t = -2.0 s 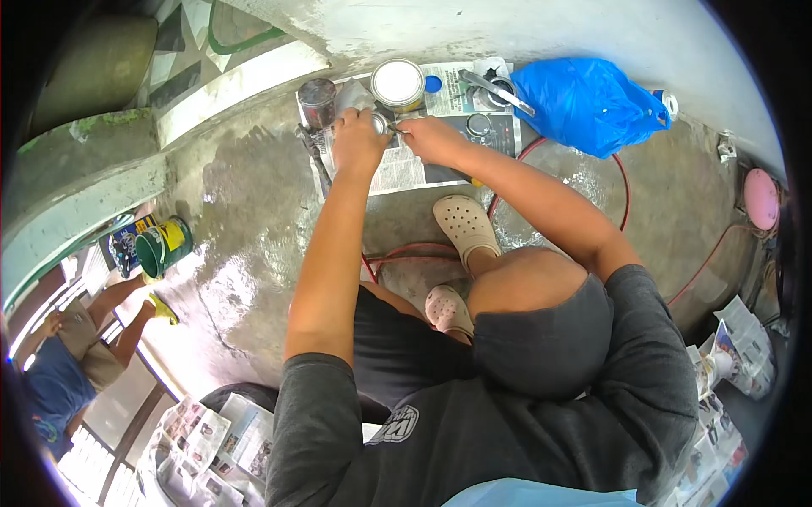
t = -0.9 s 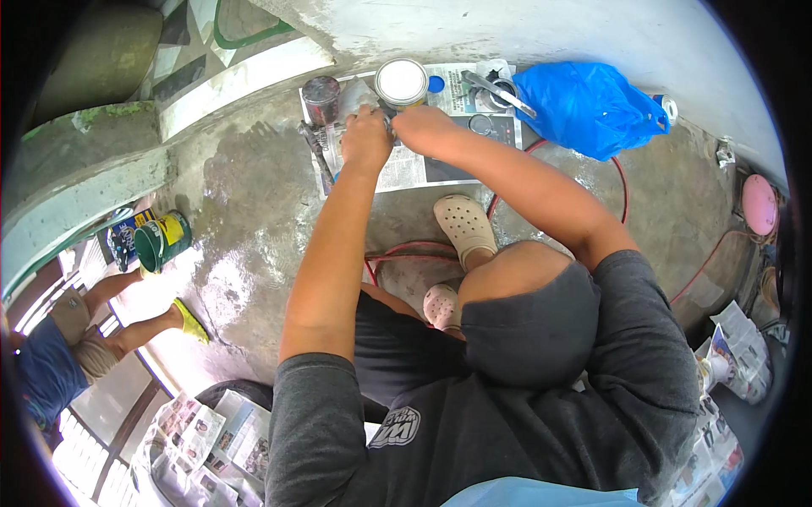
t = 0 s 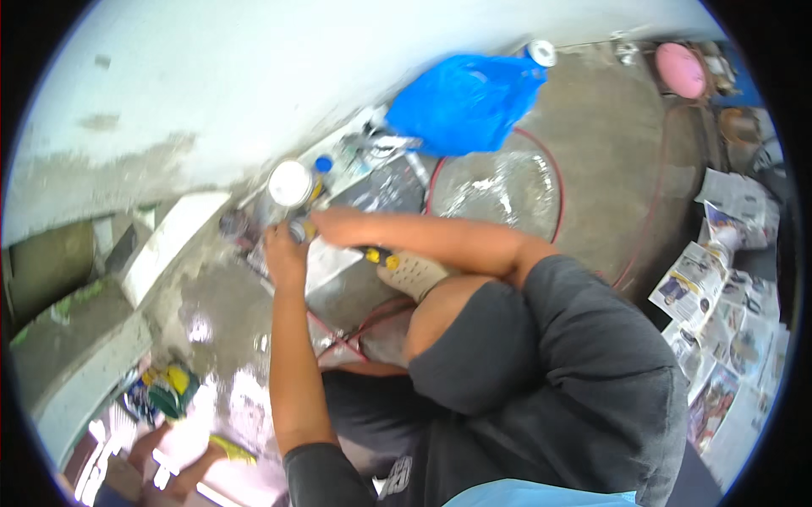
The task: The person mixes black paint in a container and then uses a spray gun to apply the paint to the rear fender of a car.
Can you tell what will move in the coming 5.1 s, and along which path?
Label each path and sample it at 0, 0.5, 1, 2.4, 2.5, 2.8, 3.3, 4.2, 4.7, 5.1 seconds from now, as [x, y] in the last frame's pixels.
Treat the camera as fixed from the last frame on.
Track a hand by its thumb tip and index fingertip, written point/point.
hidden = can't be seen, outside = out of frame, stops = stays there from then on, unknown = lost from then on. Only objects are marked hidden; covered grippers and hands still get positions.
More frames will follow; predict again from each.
black and yellow screwdriver: [362, 250] [375, 249] [387, 253] [376, 242] [382, 242] [397, 264] [360, 250] [358, 260] [355, 261] [350, 239]
small metal can: [301, 229] [312, 238] [314, 235] [315, 242] [313, 239] stops
left hand: [304, 242]/[286, 219] [326, 247]/[305, 227] [325, 242]/[305, 226] [325, 248]/[303, 230] [323, 248]/[299, 230] [323, 252]/[298, 226] [328, 242]/[296, 223] [324, 239]/[297, 226] stops
right hand: [324, 232]/[322, 228] [328, 236]/[329, 242] [337, 240]/[335, 245] [330, 231]/[334, 233] [333, 227]/[335, 229] [368, 258]/[360, 243] [359, 253]/[361, 255] [346, 258]/[349, 262] [342, 258]/[347, 265] [344, 245]/[349, 251]

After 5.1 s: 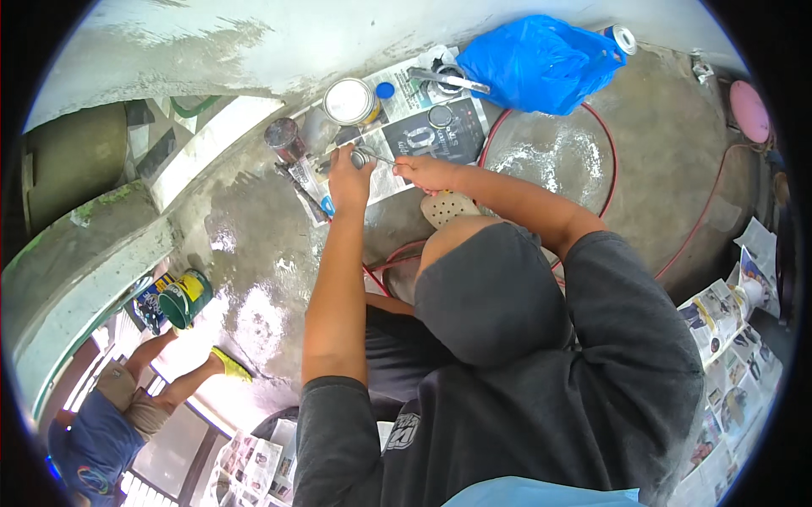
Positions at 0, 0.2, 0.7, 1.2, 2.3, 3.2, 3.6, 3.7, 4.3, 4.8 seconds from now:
black and yellow screwdriver: [400, 167] [396, 172] [402, 166] [405, 166] [405, 164] [404, 153] [399, 172] [402, 154] [507, 186] [496, 172]
small metal can: [360, 157] [360, 156] [359, 161] [359, 158] [362, 155] [367, 157] [358, 161] [366, 155] [399, 122] [404, 107]
left hand: [372, 162]/[351, 146] [369, 164]/[351, 146] [367, 169]/[347, 150] [366, 171]/[346, 146] [380, 159]/[350, 145] [370, 169]/[353, 145] [367, 174]/[351, 151] [369, 174]/[353, 149] [402, 139]/[389, 103] [389, 107]/[350, 85]
right hand: [393, 172]/[396, 180] [390, 173]/[396, 184] [389, 169]/[396, 176] [396, 169]/[405, 176] [397, 167]/[407, 170] [395, 159]/[401, 160] [388, 166]/[400, 176] [390, 161]/[399, 164] [499, 185]/[507, 192] [490, 179]/[499, 184]

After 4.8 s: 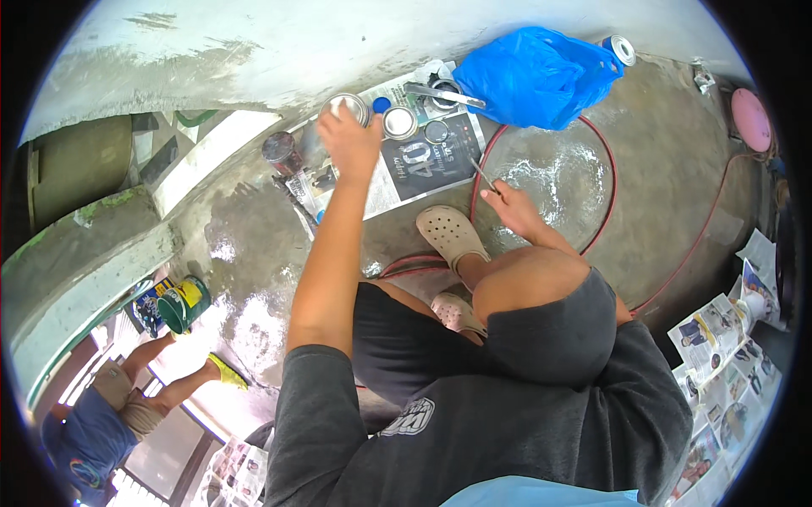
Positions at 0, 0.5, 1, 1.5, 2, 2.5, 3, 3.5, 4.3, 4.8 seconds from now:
black and yellow screwdriver: [492, 189] [479, 208] [561, 146] [470, 199] [420, 218] [469, 189] [485, 195] [416, 197] [413, 202] [414, 208]
large yellow-labelled metal can: [349, 113] [348, 123] [365, 179] stops
large round can lid: [348, 109] [343, 116] [360, 176] stops
left hand: [386, 122]/[348, 99] [366, 124]/[317, 103] [378, 183]/[335, 158] [382, 185]/[342, 159] [379, 197]/[351, 157] [380, 195]/[352, 158] [376, 199]/[352, 156] [384, 188]/[342, 160] [382, 185]/[342, 163] [378, 186]/[341, 166]
right hand: [485, 196]/[495, 200] [474, 216]/[475, 209] [556, 118]/[554, 116] [467, 197]/[467, 199] [405, 211]/[413, 216] [457, 155]/[452, 157] [463, 165]/[451, 163] [413, 200]/[412, 194] [406, 203]/[407, 199] [398, 211]/[398, 201]

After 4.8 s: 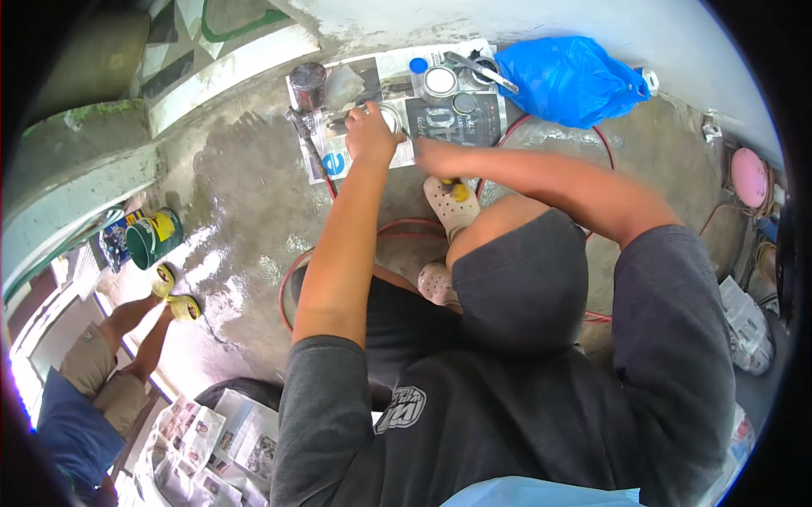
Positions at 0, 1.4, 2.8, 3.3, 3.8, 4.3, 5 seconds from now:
black and yellow screwdriver: [434, 165] [437, 148] [439, 144] [471, 144] [475, 136] stops
large round can lid: [386, 120] [384, 113] [381, 114] [351, 116] [341, 116] [296, 75] [428, 128]
left hand: [398, 137]/[365, 110] [404, 136]/[376, 96] [396, 129]/[373, 96] [354, 113]/[346, 105] [325, 110]/[326, 111] [273, 107]/[276, 98] [366, 158]/[365, 159]
right hand: [416, 165]/[415, 157] [431, 156]/[423, 131] [427, 153]/[420, 139] [466, 139]/[476, 117] [421, 164]/[414, 140] [456, 197]/[450, 181] [494, 196]/[490, 183]

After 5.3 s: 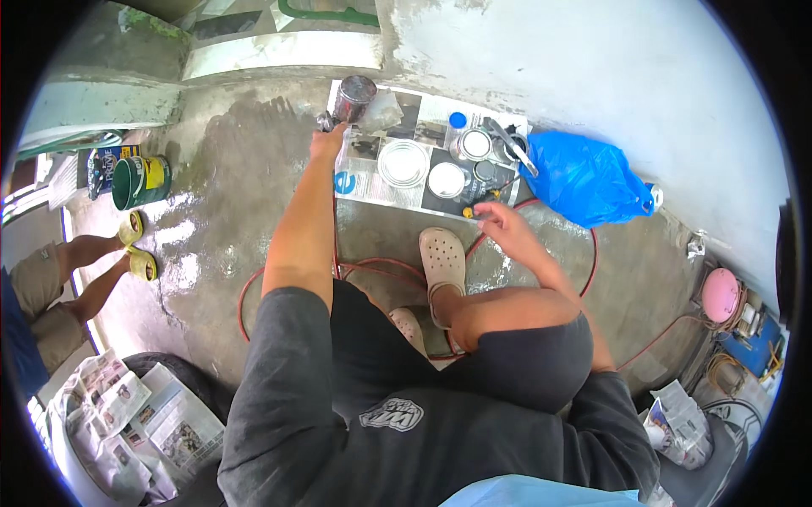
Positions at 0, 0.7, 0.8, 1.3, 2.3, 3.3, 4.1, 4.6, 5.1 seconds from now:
large yellow-labelled metal can: [402, 164] [402, 164] [402, 164] [402, 164] [402, 164] [389, 157] [385, 159] [394, 152] [402, 156]
spray gun with metal cup: [345, 108] [299, 181] [299, 183] [307, 184] [293, 201] [268, 232] [300, 197] [323, 195] [333, 198]
paint-stained spray gun cup lid: [358, 90] [304, 168] [304, 177] [462, 167] [494, 198] [505, 203] stops
red air hose: [340, 266] [300, 269] [295, 268] [314, 271] [295, 270] [296, 305] [298, 272] [310, 290] [320, 302]
left hand: [344, 124]/[320, 133] [305, 204]/[296, 181] [304, 210]/[293, 184] [305, 214]/[288, 190] [287, 227]/[271, 207] [270, 256]/[264, 238] [297, 230]/[279, 200] [324, 219]/[306, 187] [337, 216]/[314, 183]
right hand: [480, 225]/[477, 210] [333, 189]/[300, 155] [335, 196]/[298, 166] [472, 154]/[447, 136] [482, 196]/[501, 181] [378, 186]/[409, 133] [390, 197]/[403, 119] [416, 188]/[401, 96] [437, 189]/[394, 100]

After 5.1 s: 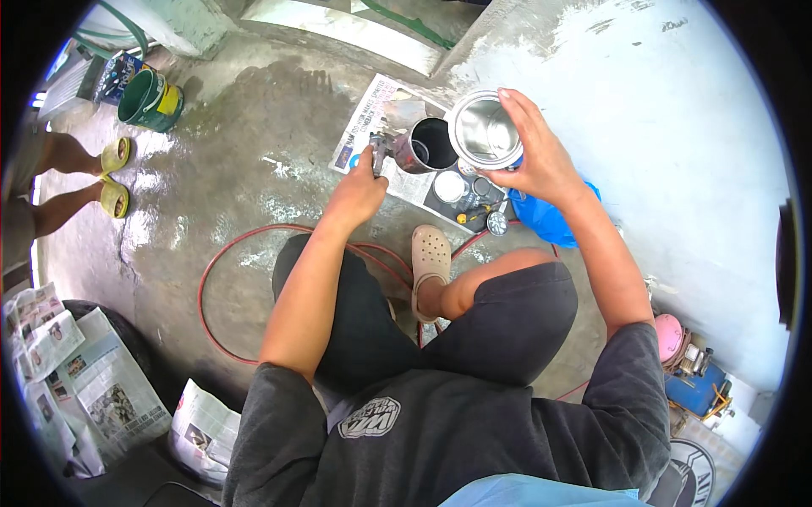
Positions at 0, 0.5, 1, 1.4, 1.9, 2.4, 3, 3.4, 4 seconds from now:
large yellow-labelled metal can: [487, 131] [489, 131] [487, 128] [492, 126] [436, 137] [429, 145] stops
spray gun with metal cup: [415, 147] [419, 144] [417, 143] [411, 136] [336, 157] [347, 155] [374, 145] [363, 136] [369, 140]
left hand: [380, 180]/[362, 149] [385, 177]/[368, 146] [385, 177]/[367, 145] [380, 176]/[363, 146] [335, 191]/[324, 173] [340, 186]/[324, 163] [363, 178]/[350, 155] [354, 172]/[338, 151] [355, 176]/[336, 152]
right hand: [489, 168]/[498, 94] [497, 167]/[498, 93] [496, 166]/[496, 91] [479, 156]/[526, 92] [415, 150]/[457, 125] [451, 164]/[474, 139] [474, 172]/[473, 154] [474, 175]/[477, 151] [478, 171]/[473, 144]

